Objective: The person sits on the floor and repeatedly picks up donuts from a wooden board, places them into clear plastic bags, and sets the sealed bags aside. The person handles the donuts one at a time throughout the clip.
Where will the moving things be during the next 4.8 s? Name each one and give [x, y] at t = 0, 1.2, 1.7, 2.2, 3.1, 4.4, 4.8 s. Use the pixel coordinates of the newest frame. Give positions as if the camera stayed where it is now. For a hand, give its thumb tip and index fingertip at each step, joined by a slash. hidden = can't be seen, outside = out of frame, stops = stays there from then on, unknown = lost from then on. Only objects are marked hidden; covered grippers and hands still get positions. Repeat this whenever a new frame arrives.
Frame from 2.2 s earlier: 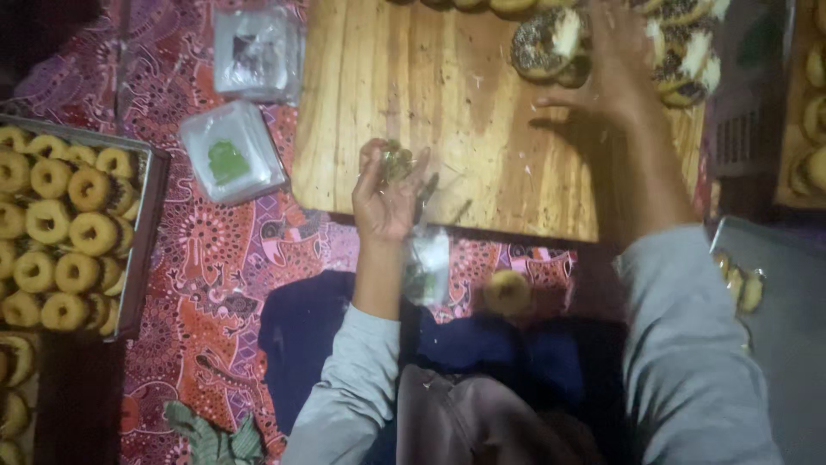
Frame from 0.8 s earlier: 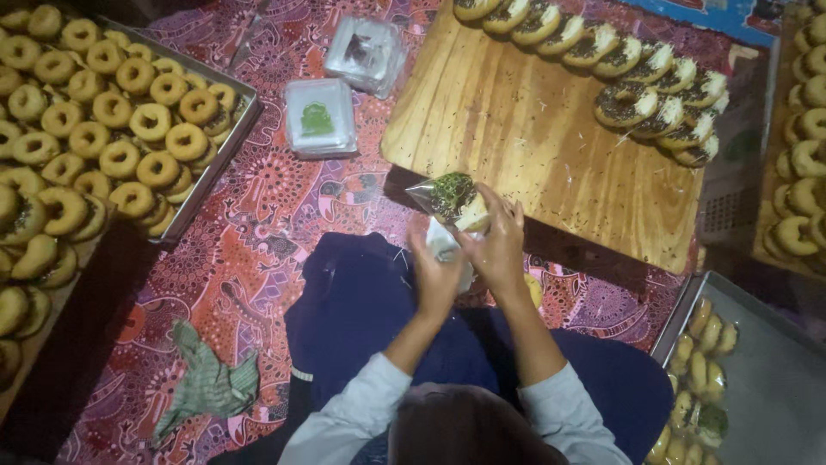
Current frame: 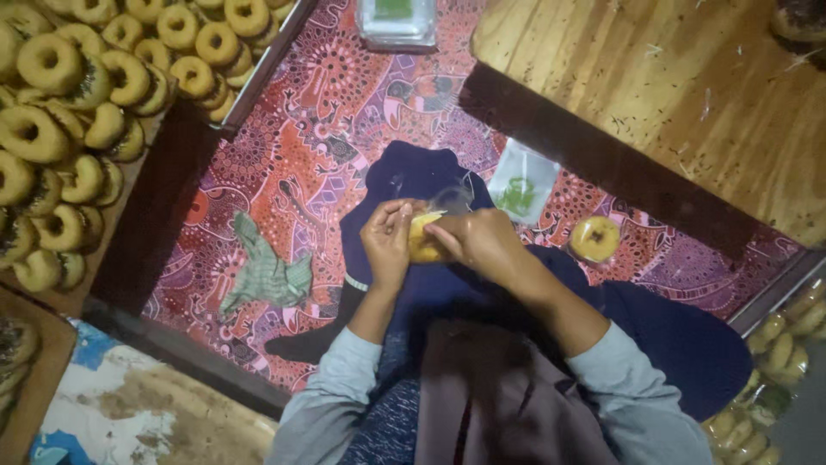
sprinkle and cheese donut: [426, 238] [440, 178] [553, 213] [594, 241] stops
sprinkle and cheese donut: [800, 19] [800, 19] [800, 19] [800, 19] [800, 19] [584, 119] [497, 135]
clear bag with green logo: [430, 230] [441, 178] [553, 213] [594, 241] stops
clear bag with green logo: [523, 182] [523, 182] [523, 182] [532, 172] [551, 106] [569, 105] [492, 128]
left hand: [407, 207]/[413, 204] [393, 208]/[398, 213] [523, 196]/[518, 192] [538, 179]/[538, 159] [535, 83]/[533, 67] [572, 182]/[537, 149] [473, 129]/[488, 111]
right hand: [434, 226]/[440, 223] [478, 188]/[479, 195] [565, 214]/[578, 194] [552, 173]/[559, 160] [690, 100]/[681, 95] [557, 149]/[619, 99] [506, 171]/[534, 119]

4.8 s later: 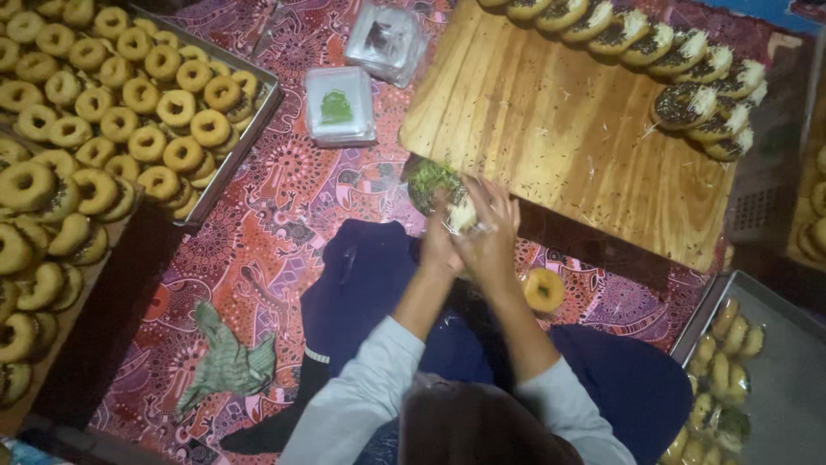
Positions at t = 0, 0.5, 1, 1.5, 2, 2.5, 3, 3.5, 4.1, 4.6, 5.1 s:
sprinkle and cheese donut: [542, 289] [542, 289] [542, 289] [542, 289] [542, 289] [542, 289] hidden hidden outside hidden hidden
sprinkle and cheese donut: [441, 196] [418, 266] [388, 307] [412, 266] [413, 303] [398, 269] [560, 264] [558, 244] outside hidden hidden
clear bag with green logo: [542, 289] [542, 289] [542, 289] [542, 289] [542, 289] [542, 289] hidden hidden outside hidden hidden
clear bag with green logo: [436, 191] [419, 265] [390, 304] [413, 262] [412, 306] [397, 270] [559, 264] [553, 243] outside hidden hidden
left hand: [420, 193]/[434, 176] [405, 274]/[405, 262] [376, 281]/[380, 270] [386, 288]/[384, 273] [378, 276]/[389, 277] [373, 295]/[375, 302] [518, 259]/[510, 254] [541, 222]/[539, 223] [572, 263]/[567, 261] [476, 246]/[466, 242] [458, 209]/[457, 204]
right hand: [456, 226]/[470, 179] [429, 273]/[431, 266] [387, 290]/[376, 276] [428, 301]/[427, 256] [424, 259]/[415, 266] [431, 269]/[440, 274] [560, 255]/[560, 252] [569, 242]/[588, 230] outside unknown

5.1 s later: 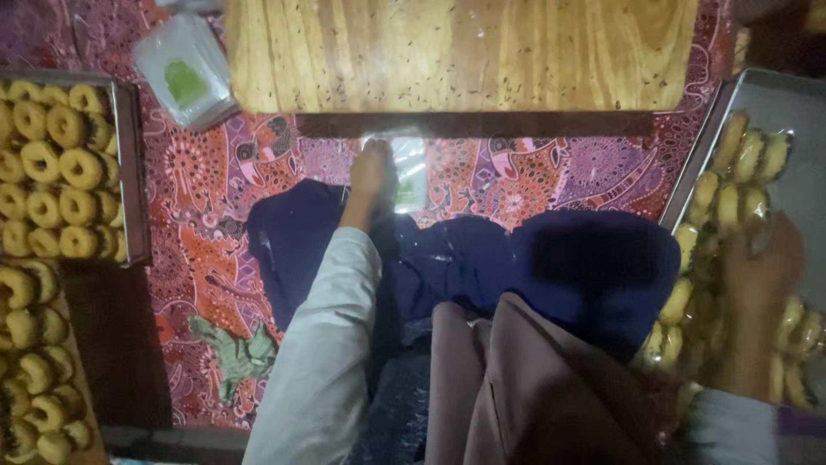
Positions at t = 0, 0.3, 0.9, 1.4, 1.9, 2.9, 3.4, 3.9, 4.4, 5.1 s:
sprinkle and cheese donut: hidden hidden outside outside outside [393, 122] [339, 161] [338, 127] [336, 147] [315, 190]
clear bag with green logo: [401, 172] [401, 172] [397, 169] [366, 175] [387, 129] [352, 91] [322, 109] [329, 117] [332, 137] [323, 185]
left hand: [387, 151]/[385, 145] [389, 144]/[389, 149] [383, 168]/[384, 159] [344, 147]/[329, 127] [369, 96]/[354, 70] [302, 90]/[333, 51] [288, 114]/[301, 89] [344, 129]/[379, 97] [310, 142]/[352, 109] [366, 232]/[336, 203]
right hand: [753, 232]/[774, 210] [389, 186]/[386, 184] [457, 137]/[459, 124] [381, 167]/[378, 145] [419, 143]/[414, 122] [400, 158]/[427, 74] [367, 189]/[373, 116] [356, 159]/[359, 102] [353, 171]/[357, 109] [346, 200]/[340, 157]

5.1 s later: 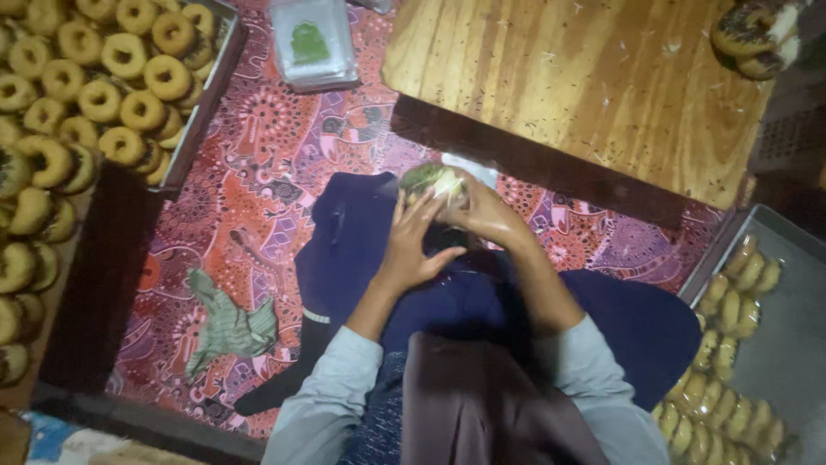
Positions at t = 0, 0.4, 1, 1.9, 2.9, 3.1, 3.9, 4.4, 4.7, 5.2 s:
sprinkle and cheese donut: [434, 189] [374, 265] [364, 258] [385, 227] [527, 229] stops
sprinkle and cheese donut: [751, 28] [751, 28] [751, 28] [751, 28] [751, 28] [751, 28] [751, 28] [785, 48] [611, 104] [514, 129]
clear bag with green logo: [431, 189] [376, 255] [363, 250] [384, 228] [527, 229] stops
clear bag with green logo: hidden [469, 193] [469, 193] [469, 193] [484, 170] [484, 177] [641, 87] [588, 49] [581, 79] [523, 136]
left hand: [455, 243]/[440, 208] [355, 237]/[361, 232] [337, 241]/[338, 228] [364, 238]/[367, 245] [468, 161]/[459, 129] [463, 161]/[462, 147] [606, 52]/[600, 48] [538, 28]/[573, 24] [522, 67]/[553, 50] [519, 193]/[520, 177]
right hand: [438, 209]/[443, 172] [376, 246]/[386, 245] [419, 226]/[415, 193] [413, 220]/[424, 225] [491, 168]/[491, 154] [503, 191]/[499, 169] [686, 93]/[690, 75] [733, 86]/[775, 55] [579, 138]/[622, 97] [505, 160]/[538, 112]

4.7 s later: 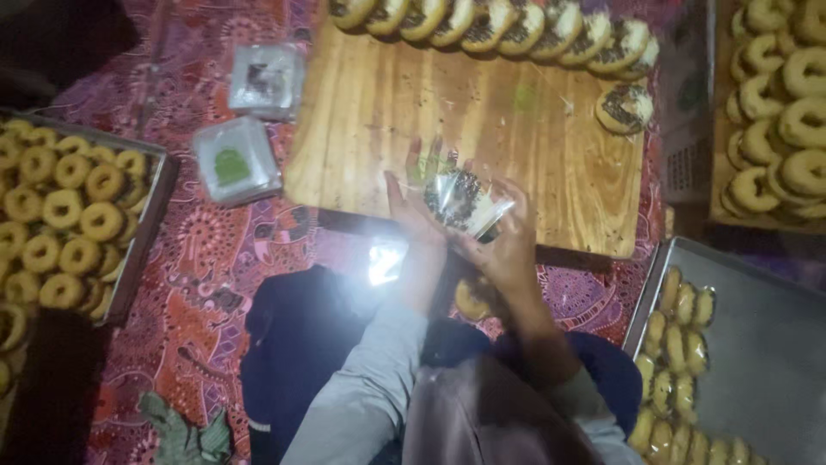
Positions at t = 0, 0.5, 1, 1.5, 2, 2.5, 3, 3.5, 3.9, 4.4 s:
sprinkle and cheese donut: [465, 203] [372, 250] [256, 400] [254, 407] [284, 383] [275, 371] [465, 318] [467, 331] stops
clear bag with green logo: [441, 181] [375, 254] [256, 391] [252, 403] [286, 385] [276, 370] [465, 318] [467, 331] stops
clear bag with green logo: [527, 99] [527, 99] [527, 99] [527, 99] [527, 99] [527, 99] [527, 99] [527, 99] [499, 217] [504, 228]
left hand: [395, 176]/[424, 153] [409, 297]/[403, 283] [248, 370]/[256, 359] [246, 383]/[250, 370] [241, 363]/[267, 347] [261, 382]/[267, 390] [469, 252]/[465, 235] [534, 184]/[534, 176] [488, 228]/[486, 220] [506, 243]/[511, 234]
right hand: [452, 234]/[481, 190] [388, 268]/[402, 223] [268, 381]/[276, 368] [273, 344]/[257, 319] [302, 345]/[292, 343] [313, 347]/[322, 347] [477, 285]/[485, 271] [548, 240]/[568, 217] [508, 242]/[495, 226] [518, 268]/[522, 236]

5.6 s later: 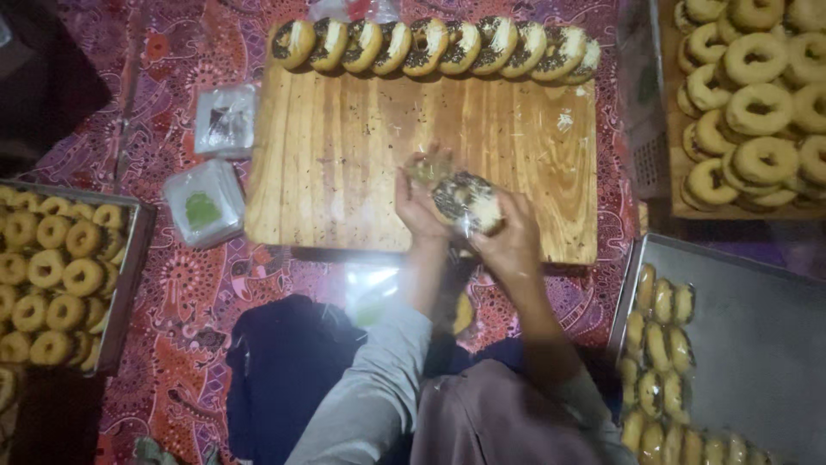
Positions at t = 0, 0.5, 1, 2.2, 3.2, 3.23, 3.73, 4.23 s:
sprinkle and cheese donut: [460, 313] [460, 313] [460, 313] [460, 313] [533, 316] [536, 316] [576, 318] hidden
sprinkle and cheese donut: [467, 203] [398, 238] [268, 400] [296, 413] [490, 293] [490, 291] [572, 344] hidden
clear bag with green logo: [460, 313] [460, 313] [460, 313] [460, 313] [533, 316] [536, 316] [576, 318] hidden
clear bag with green logo: [432, 174] [232, 404] outside outside [475, 315] [480, 311] [571, 371] hidden
left hand: [395, 173]/[417, 156] [428, 274]/[390, 253] [287, 375]/[289, 367] [283, 394]/[296, 391] [457, 285]/[456, 286] [458, 288]/[457, 288] [545, 335]/[544, 322] [389, 268]/[386, 257]
right hand: [465, 237]/[494, 196] [420, 247]/[436, 208] [312, 371]/[315, 354] [332, 365]/[332, 368] [486, 292]/[503, 274] [483, 292]/[502, 272] [557, 343]/[555, 321] [749, 402]/[769, 392]

